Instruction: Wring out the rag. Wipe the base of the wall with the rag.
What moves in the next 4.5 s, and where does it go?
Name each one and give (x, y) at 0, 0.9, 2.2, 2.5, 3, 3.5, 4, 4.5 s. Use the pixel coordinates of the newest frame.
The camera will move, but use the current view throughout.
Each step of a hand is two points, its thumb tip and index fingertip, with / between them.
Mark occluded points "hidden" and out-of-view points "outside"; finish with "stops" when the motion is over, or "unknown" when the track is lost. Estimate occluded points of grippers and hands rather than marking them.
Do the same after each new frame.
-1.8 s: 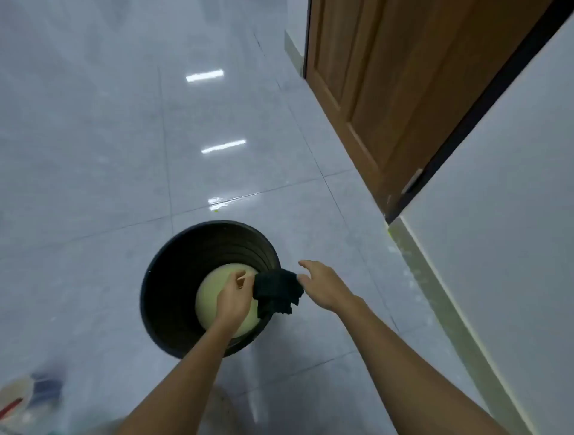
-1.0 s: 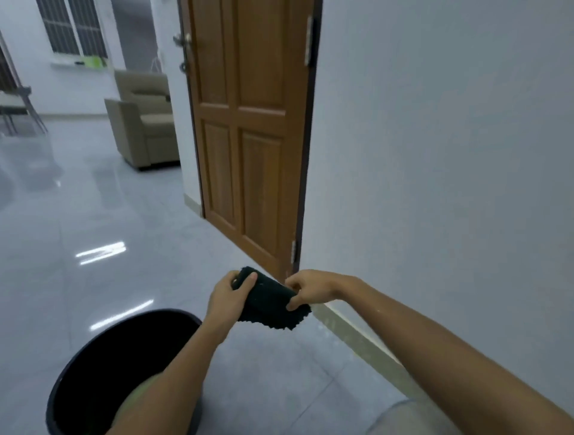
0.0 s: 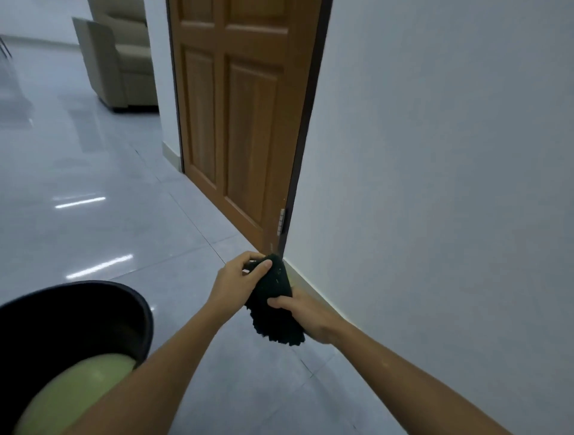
dark green rag: (274, 300) (293, 282) (289, 293) (286, 288) (283, 285) (300, 300) (310, 309) (327, 328)
left hand: (268, 258)/(269, 257) (254, 318)/(240, 306) (255, 318)/(241, 306) (255, 318)/(241, 305) (254, 318)/(240, 304) (279, 332)/(269, 317) (286, 339)/(273, 321) (285, 338)/(273, 319)
right hand: (270, 300)/(260, 304) (292, 283)/(288, 280) (292, 297)/(291, 285) (288, 294)/(283, 283) (283, 291)/(283, 281) (304, 309)/(305, 301) (317, 330)/(315, 314) (337, 344)/(333, 334)

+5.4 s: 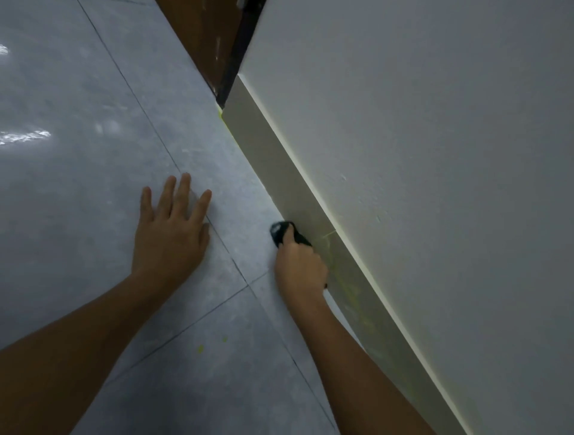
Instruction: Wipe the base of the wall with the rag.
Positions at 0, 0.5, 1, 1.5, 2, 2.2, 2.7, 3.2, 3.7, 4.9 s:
dark green rag: (289, 236) (324, 248) (305, 258) (296, 245) (338, 277) (328, 296) (357, 316) (377, 335) (383, 338) (408, 424)
left hand: (209, 224)/(201, 193) (253, 289)/(240, 246) (254, 289)/(240, 245) (255, 289)/(242, 244) (258, 286)/(244, 241) (257, 288)/(243, 243) (269, 298)/(259, 259) (304, 336)/(293, 288) (305, 339)/(293, 289) (352, 392)/(346, 338)
right hand: (293, 248)/(295, 218) (320, 275)/(326, 248) (306, 277)/(307, 245) (302, 258)/(302, 230) (333, 303)/(342, 276) (319, 329)/(325, 296) (355, 345)/(362, 313) (373, 353)/(383, 329) (377, 359)/(387, 334) outside/(410, 414)

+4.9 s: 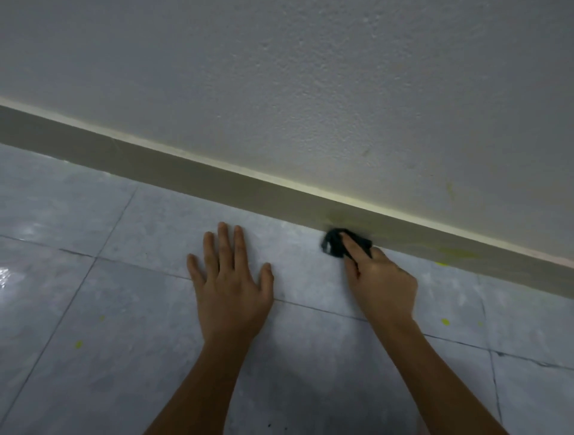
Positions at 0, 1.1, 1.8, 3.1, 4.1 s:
dark green rag: (345, 244) (350, 221) (393, 254) (379, 290) (532, 297)
left hand: (266, 263)/(232, 225) (262, 263)/(227, 225) (332, 290)/(296, 249) (332, 289)/(298, 249) (322, 290)/(293, 249)
right hand: (351, 252)/(344, 234) (360, 228)/(351, 209) (399, 260)/(390, 242) (379, 305)/(372, 288) (543, 302)/(539, 303)

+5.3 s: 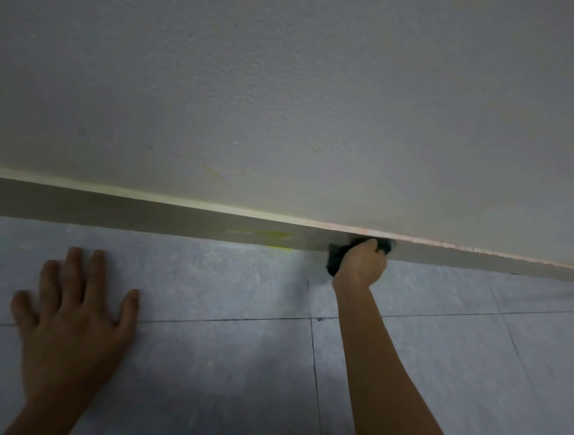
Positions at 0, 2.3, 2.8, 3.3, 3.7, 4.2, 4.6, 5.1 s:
dark green rag: (355, 251) hidden (317, 264) (182, 258) (308, 265) (275, 260) (180, 255) (147, 252)
left hand: (132, 299)/(97, 256) (132, 302)/(89, 259) (130, 301)/(91, 260) (133, 303)/(91, 264) (129, 304)/(92, 263) (140, 297)/(103, 256) (117, 305)/(99, 273) outside

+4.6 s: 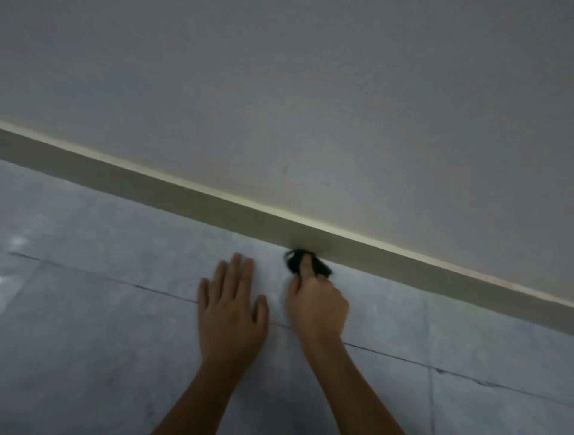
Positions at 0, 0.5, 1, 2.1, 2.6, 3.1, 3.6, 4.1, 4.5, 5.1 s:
dark green rag: (307, 265) (283, 257) (131, 209) (95, 197) (6, 173) outside outside outside outside outside
left hand: (259, 297)/(245, 267) (54, 265)/(15, 236) (55, 262)/(11, 232) outside outside outside outside outside outside outside
right hand: (300, 271)/(309, 247) (280, 261)/(280, 236) (134, 214)/(127, 190) (100, 201)/(102, 191) (3, 179)/(13, 166) outside outside outside outside outside

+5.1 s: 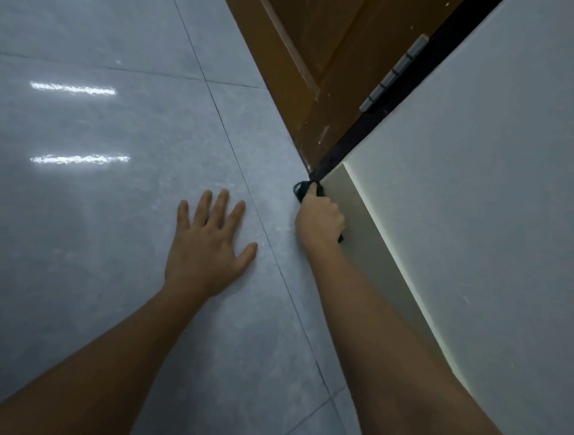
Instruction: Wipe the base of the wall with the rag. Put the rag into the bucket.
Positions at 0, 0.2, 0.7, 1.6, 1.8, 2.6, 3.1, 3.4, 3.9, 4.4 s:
dark green rag: (309, 192) (317, 217) (380, 327) (392, 298) (410, 356) outside (380, 373) outside hidden hidden
left hand: (255, 242)/(239, 197) (255, 244)/(238, 200) (274, 276)/(271, 244) (318, 351)/(298, 297) (317, 352)/(297, 299) (318, 352)/(300, 296) (307, 350)/(289, 296) (308, 355)/(298, 297) unknown
right hand: (314, 205)/(318, 181) (323, 228)/(328, 207) (398, 340)/(387, 298) (405, 315)/(401, 276) (418, 376)/(414, 331) outside (388, 394)/(387, 355) outside unknown

